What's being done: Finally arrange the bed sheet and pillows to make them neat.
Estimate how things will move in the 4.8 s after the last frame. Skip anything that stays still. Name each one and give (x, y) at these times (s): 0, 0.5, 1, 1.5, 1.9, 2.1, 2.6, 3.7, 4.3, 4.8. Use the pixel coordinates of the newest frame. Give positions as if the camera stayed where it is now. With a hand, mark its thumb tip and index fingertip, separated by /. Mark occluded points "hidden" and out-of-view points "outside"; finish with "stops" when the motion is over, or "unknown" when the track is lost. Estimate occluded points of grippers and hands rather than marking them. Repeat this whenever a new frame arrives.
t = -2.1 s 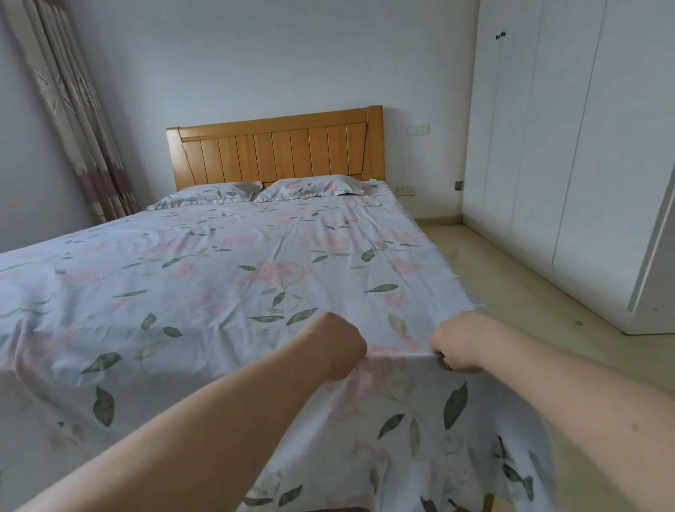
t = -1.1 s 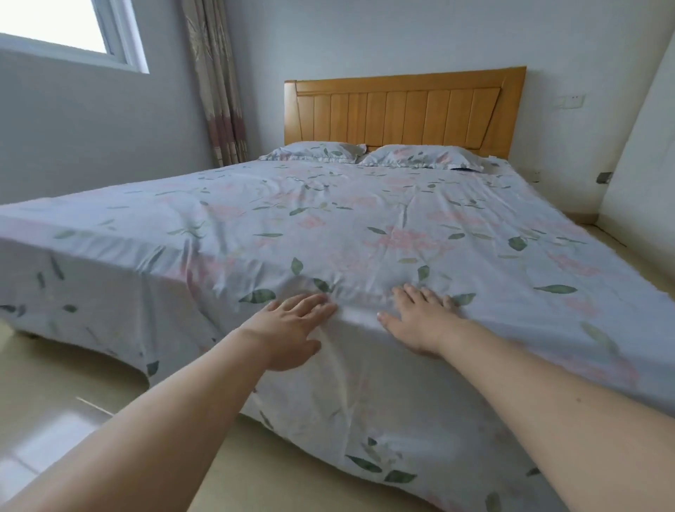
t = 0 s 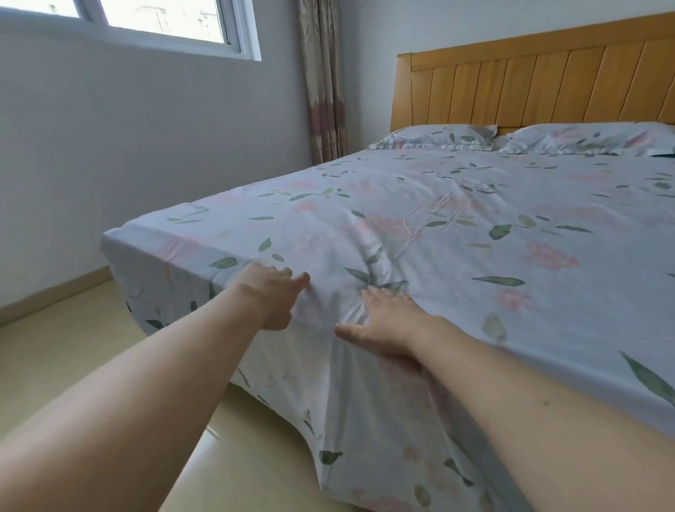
floral bed sheet: (448, 211) (355, 201) (299, 186) (320, 194) (380, 197) (379, 196) (386, 200) (227, 190) (163, 167) (216, 176)
left hand: (291, 305)/(304, 277) (248, 299)/(264, 279) (219, 247)/(220, 257) (220, 292)/(229, 295) (337, 328)/(345, 318) (317, 298)/(312, 308) (315, 327)/(311, 334) (140, 255)/(154, 242) (108, 211)/(104, 218) (138, 240)/(149, 239)
right hand: (334, 326)/(362, 284) (280, 316)/(333, 281) (282, 282)/(293, 287) (297, 325)/(319, 317) (429, 367)/(439, 362) (428, 343)/(435, 350) (412, 390)/(415, 400) (171, 260)/(208, 243) (152, 234)/(151, 238) (183, 281)/(211, 272)

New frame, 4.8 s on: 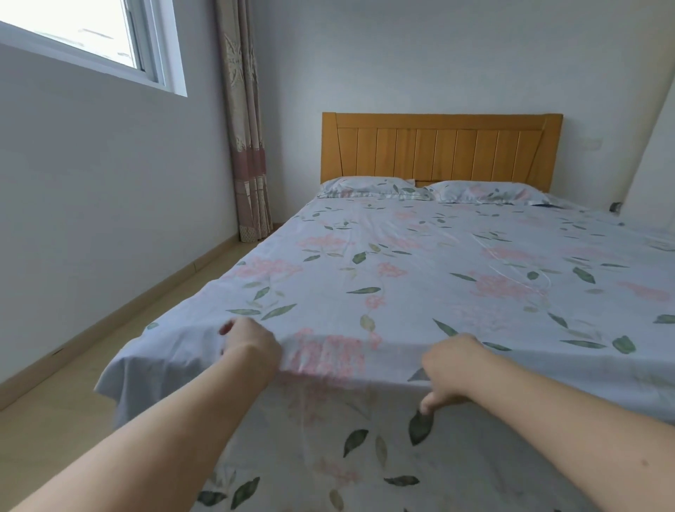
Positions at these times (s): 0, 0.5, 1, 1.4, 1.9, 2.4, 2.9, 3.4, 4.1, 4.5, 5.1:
floral bed sheet: (459, 253) (493, 253) (472, 254) (383, 271) (351, 279) (362, 282) (401, 276) (461, 253) (514, 249) (521, 249) (514, 249)
left hand: (252, 356)/(252, 350) (336, 341)/(335, 350) (314, 374)/(325, 371) (141, 376)/(145, 350) (119, 347)/(126, 352) (108, 366)/(109, 366) (159, 355)/(169, 356) (295, 299)/(294, 293) (356, 313)/(330, 304) (504, 319)/(482, 309) (501, 312)/(472, 302)
right hand: (419, 402)/(445, 378) (461, 354)/(458, 361) (440, 387)/(451, 391) (246, 381)/(261, 356) (232, 355)/(232, 359) (235, 371)/(242, 361) (291, 357)/(290, 360) (403, 295)/(408, 304) (502, 321)/(501, 309) (554, 329)/(552, 315) (578, 315)/(574, 300)

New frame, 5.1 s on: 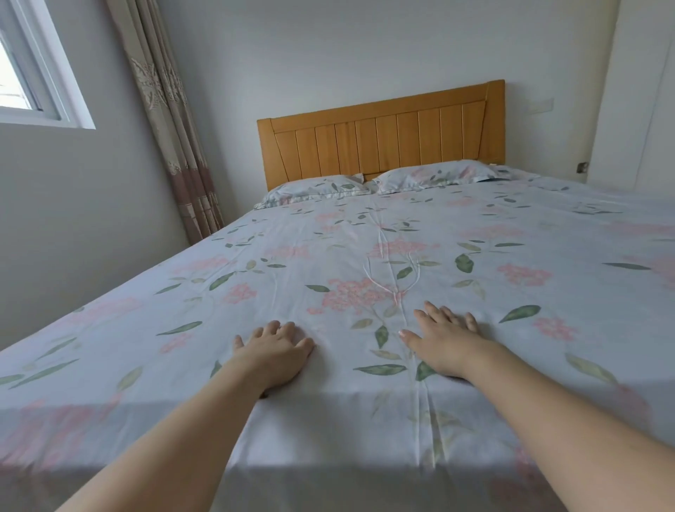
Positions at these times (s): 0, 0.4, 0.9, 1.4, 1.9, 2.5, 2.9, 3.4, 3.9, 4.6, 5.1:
floral bed sheet: (382, 245) (381, 245) (380, 245) (378, 244) (380, 246) (384, 250) (384, 250) (384, 250) (441, 282) (610, 222) outside
left hand: (308, 336)/(294, 324) (311, 353)/(296, 329) (311, 355)/(295, 330) (311, 355)/(296, 331) (318, 342)/(304, 330) (498, 249)/(465, 264) outside/(529, 9) (523, 180)/(481, 192) (626, 327)/(573, 330) outside outside
right hand: (402, 326)/(416, 304) (392, 344)/(403, 320) (394, 348)/(406, 322) (392, 347)/(405, 322) (411, 354)/(426, 329) outside outside outside/(659, 166) outside/(667, 284) outside outside

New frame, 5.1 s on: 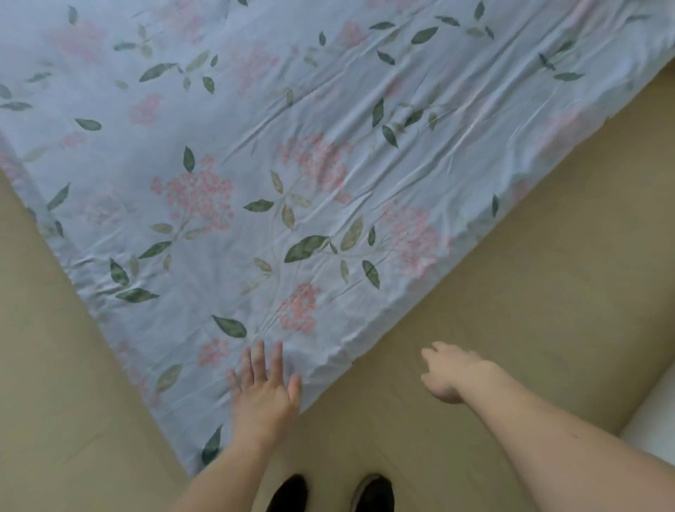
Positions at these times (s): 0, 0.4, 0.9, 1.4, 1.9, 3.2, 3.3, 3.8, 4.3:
floral bed sheet: (211, 95) (260, 90) (328, 83) (382, 63) (451, 12) outside outside outside outside
left hand: (295, 366)/(271, 335) (333, 218)/(307, 203) (354, 132)/(333, 116) (435, 153)/(421, 136) (538, 167)/(527, 151) outside/(647, 61) (657, 36)/(628, 36) outside/(654, 30) outside
right hand: (427, 371)/(424, 349) (401, 185)/(395, 157) (431, 220)/(425, 198) (466, 132)/(463, 115) (543, 58)/(531, 50) outside outside outside outside

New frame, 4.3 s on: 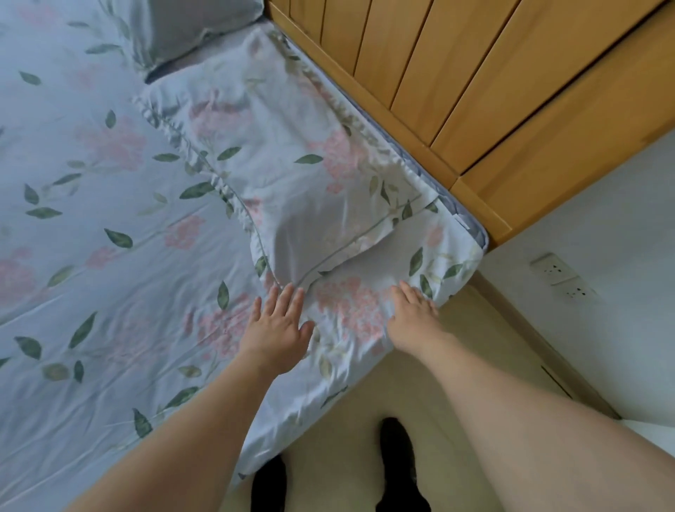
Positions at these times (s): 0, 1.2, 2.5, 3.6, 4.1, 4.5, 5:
floral bed sheet: (90, 211) (298, 194) (273, 242) outside stops
left hand: (311, 316)/(301, 282) (449, 212)/(458, 208) (422, 345)/(433, 329) (201, 314)/(169, 303) unknown
right hand: (393, 313)/(394, 280) (500, 244)/(493, 245) (461, 250)/(461, 242) (348, 237)/(327, 227) unknown

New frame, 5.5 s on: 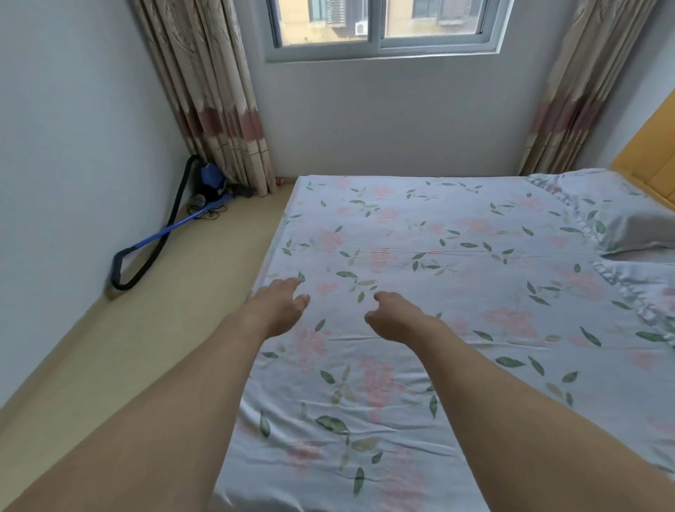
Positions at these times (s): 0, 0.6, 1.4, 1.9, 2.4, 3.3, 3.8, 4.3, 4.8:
floral bed sheet: (443, 259) (443, 259) (443, 259) (443, 259) (443, 259) (437, 262) (437, 259) (420, 252) (401, 242)
left hand: (306, 292)/(296, 276) (191, 250)/(203, 239) (195, 167)/(208, 164) (279, 158)/(290, 160) (354, 183)/(363, 186) (417, 259)/(430, 257) (408, 246)/(419, 243) (371, 247)/(381, 240) (323, 254)/(336, 255)
right hand: (375, 311)/(378, 296) (226, 282)/(249, 275) (207, 194)/(230, 191) (287, 183)/(303, 189) (349, 207)/(361, 212) (392, 276)/(405, 281) (393, 276)/(405, 281) (371, 274)/(384, 280) (355, 263)/(365, 273)

